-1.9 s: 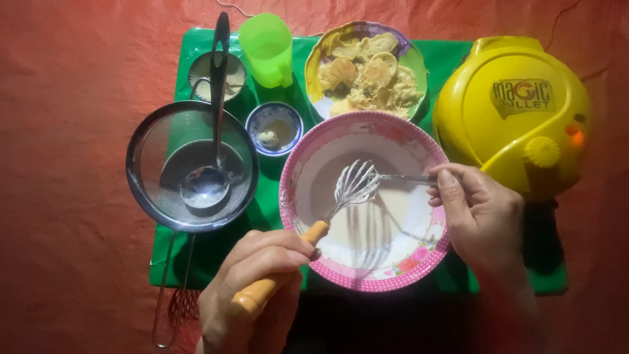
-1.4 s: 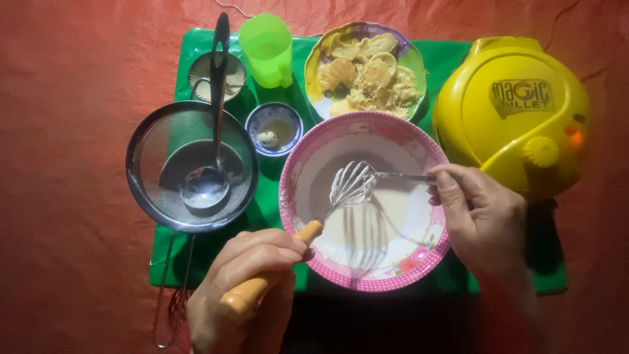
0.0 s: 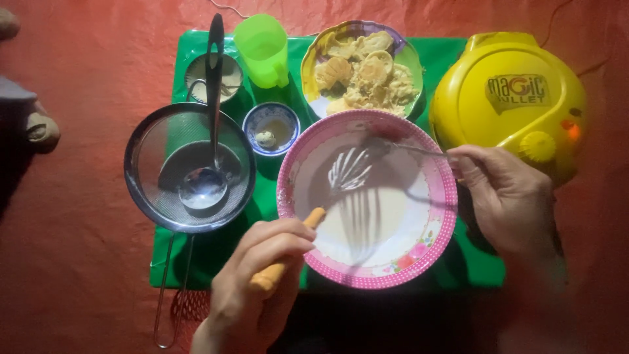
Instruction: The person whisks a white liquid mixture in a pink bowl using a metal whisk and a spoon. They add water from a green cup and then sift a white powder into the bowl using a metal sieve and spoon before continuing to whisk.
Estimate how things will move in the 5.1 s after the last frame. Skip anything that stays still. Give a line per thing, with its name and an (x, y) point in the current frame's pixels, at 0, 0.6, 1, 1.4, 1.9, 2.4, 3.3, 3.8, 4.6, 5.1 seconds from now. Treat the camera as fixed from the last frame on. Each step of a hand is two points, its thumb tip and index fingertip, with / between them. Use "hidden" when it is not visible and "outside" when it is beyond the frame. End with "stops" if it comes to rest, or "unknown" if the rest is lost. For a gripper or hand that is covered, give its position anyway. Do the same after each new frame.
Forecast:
metal whisk with orange handle: (317, 214) (283, 255) (285, 260) (318, 281) (310, 288) (338, 212) (284, 250) (345, 257) (334, 231) (323, 247)
small metal spoon: (421, 150) (416, 217) (434, 184) (444, 183) (442, 183) (444, 174) (418, 173) (448, 170) (407, 152) (405, 146)
left hand: (300, 258)/(307, 244) (255, 335)/(270, 298) (274, 325)/(279, 303) (296, 346)/(313, 327) (326, 339)/(319, 347) (317, 263)/(334, 243) (232, 348)/(273, 288) (333, 312)/(339, 291) (319, 279)/(325, 259) outside/(320, 283)
right hand: (457, 161)/(451, 153) (451, 193)/(436, 197) (491, 173)/(476, 171) (499, 173)/(486, 172) (497, 174)/(485, 173) (505, 171)/(490, 169) (456, 162)/(447, 161) (490, 163)/(478, 162) (447, 150)/(438, 144) (444, 145)/(435, 143)

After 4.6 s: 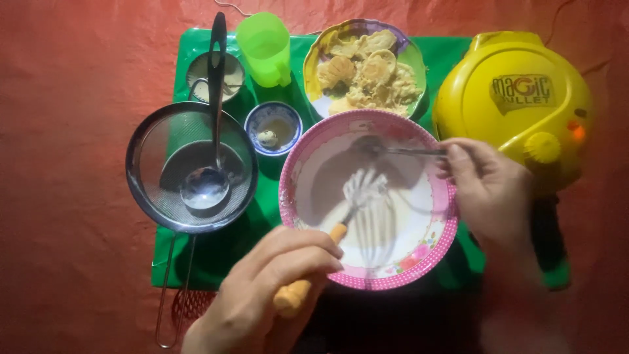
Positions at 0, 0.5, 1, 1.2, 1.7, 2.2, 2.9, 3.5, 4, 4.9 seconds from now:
metal whisk with orange handle: (340, 231) (329, 247) (304, 235) (299, 261) (305, 276) (309, 251) (307, 263) (309, 244) (311, 247) (309, 278)
small metal spoon: (412, 151) (410, 145) (450, 180) (434, 209) (429, 180) (409, 170) (420, 181) (444, 164) (450, 171) (428, 192)
left hand: (325, 279)/(331, 259) outside/(326, 283) (297, 341)/(302, 270) (304, 333)/(302, 307) (305, 341)/(312, 332) outside/(314, 297) (303, 335)/(309, 311) (290, 338)/(310, 290) (292, 332)/(311, 295) (303, 348)/(313, 340)
right hand: (452, 149)/(443, 143) (450, 145)/(440, 141) (496, 170)/(487, 165) (476, 187)/(462, 194) (478, 173)/(462, 171) (448, 169)/(434, 167) (458, 177)/(446, 173) (488, 167)/(476, 163) (497, 173)/(485, 166) (475, 184)/(459, 184)

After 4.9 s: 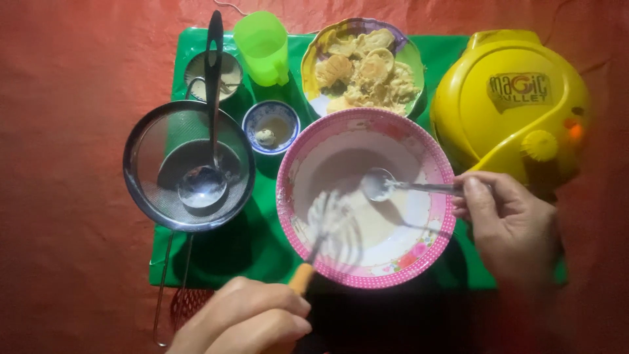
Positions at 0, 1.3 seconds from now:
metal whisk with orange handle: (306, 270) (295, 251)
small metal spoon: (426, 188) (430, 164)
left hand: (298, 338)/(309, 331) (295, 309)/(295, 300)
right hand: (473, 180)/(457, 180) (472, 175)/(468, 168)

